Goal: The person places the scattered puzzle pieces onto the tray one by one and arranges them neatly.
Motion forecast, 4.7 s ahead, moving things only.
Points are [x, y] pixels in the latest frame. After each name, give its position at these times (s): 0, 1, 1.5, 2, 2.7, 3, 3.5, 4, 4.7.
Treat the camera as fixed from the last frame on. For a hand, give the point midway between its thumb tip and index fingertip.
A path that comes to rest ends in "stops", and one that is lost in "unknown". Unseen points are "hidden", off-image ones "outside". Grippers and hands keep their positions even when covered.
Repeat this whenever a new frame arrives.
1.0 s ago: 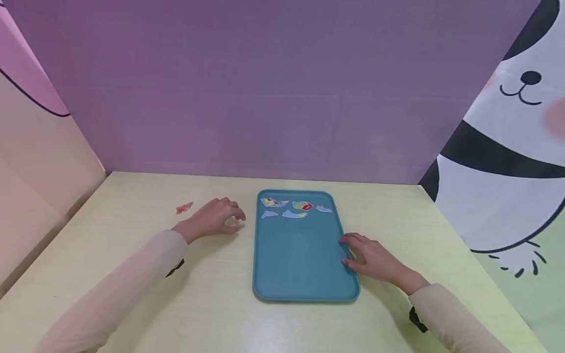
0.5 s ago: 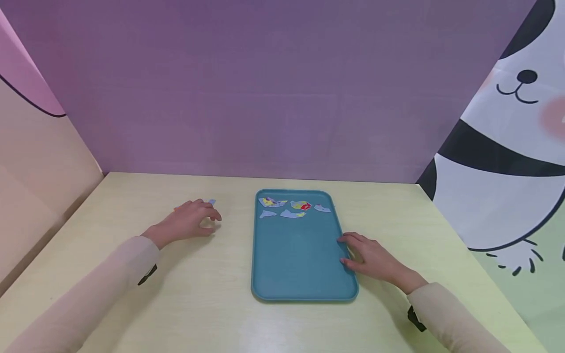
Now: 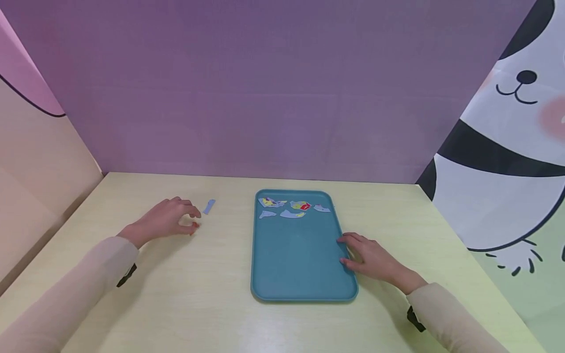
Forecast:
small orange puzzle piece: [196, 226] [194, 228] [195, 228] [195, 227] [195, 227] [197, 229] [199, 229] [208, 228] [231, 229]
left hand: [212, 223] [210, 228] [210, 228] [209, 229] [210, 229] [211, 228] [213, 227] [221, 227] [244, 228]

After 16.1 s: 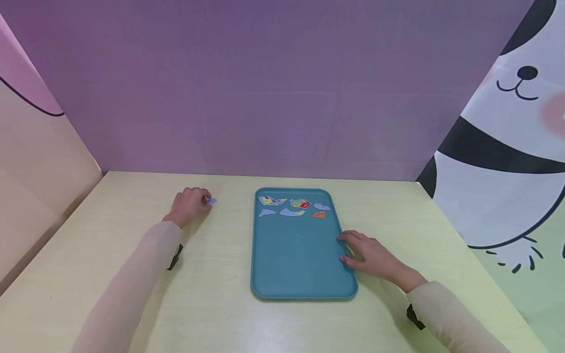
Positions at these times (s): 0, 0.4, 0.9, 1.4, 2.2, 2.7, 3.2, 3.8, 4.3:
light blue strip puzzle piece: [211, 202] [213, 202] [213, 204] [213, 205] [222, 207] [234, 210] [248, 216] [263, 222] [269, 223]
left hand: [224, 201] [226, 201] [226, 203] [227, 204] [237, 208] [248, 210] [262, 215] [277, 220] [283, 221]

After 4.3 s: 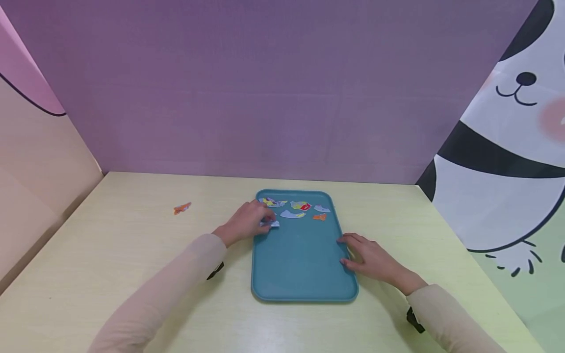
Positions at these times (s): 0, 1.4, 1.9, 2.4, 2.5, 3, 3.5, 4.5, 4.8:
left hand: [283, 223] [284, 225] [279, 223] [267, 220] [264, 219] [242, 219] [225, 215] [201, 207] [197, 208]

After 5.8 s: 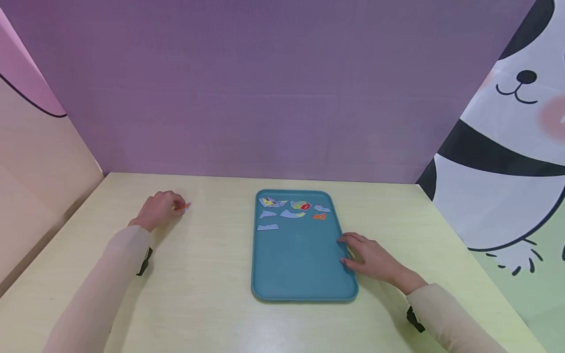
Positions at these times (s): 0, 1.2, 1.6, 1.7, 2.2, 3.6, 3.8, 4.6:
long orange-red puzzle piece: [185, 206] [186, 207] [189, 208] [191, 210] [203, 213] [250, 221] [257, 223] hidden
left hand: [200, 208] [200, 209] [202, 210] [205, 210] [217, 214] [263, 221] [269, 222] unknown

